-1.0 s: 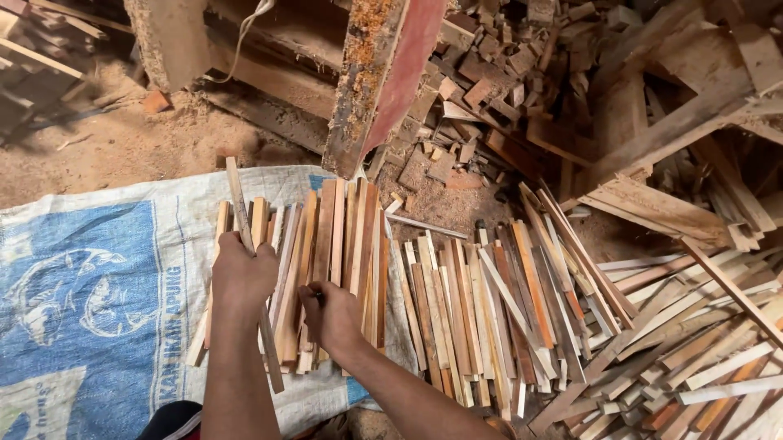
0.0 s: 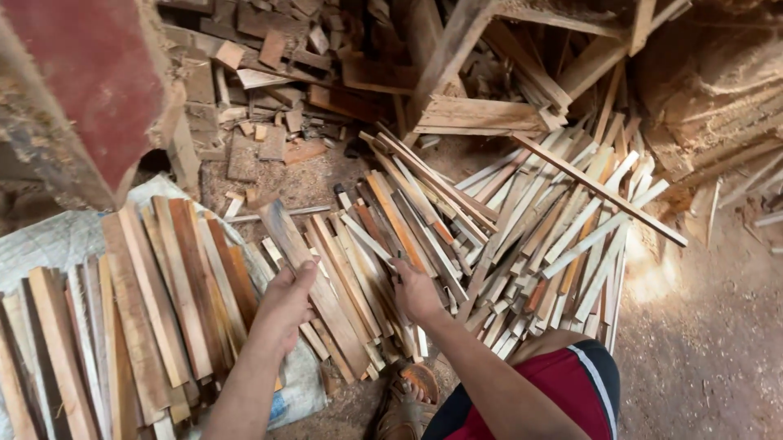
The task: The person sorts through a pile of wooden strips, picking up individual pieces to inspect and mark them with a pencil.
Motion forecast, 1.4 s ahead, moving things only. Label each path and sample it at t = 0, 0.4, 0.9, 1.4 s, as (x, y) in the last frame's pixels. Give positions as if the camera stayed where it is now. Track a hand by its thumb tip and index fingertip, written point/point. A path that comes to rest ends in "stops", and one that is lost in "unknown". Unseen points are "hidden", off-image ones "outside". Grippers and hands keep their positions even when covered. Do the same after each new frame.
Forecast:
wide gray-brown wooden slat: (314, 288) (361, 292) (349, 300) (349, 300)
narrow pale wooden strip: (377, 248) (377, 248) (373, 247) (317, 271)
left hand: (303, 270)/(308, 269) (338, 287)/(307, 282) (320, 298)/(323, 254) (329, 271)/(343, 271)
right hand: (396, 280)/(389, 264) (395, 285)/(388, 256) (403, 266)/(389, 250) (371, 286)/(372, 263)

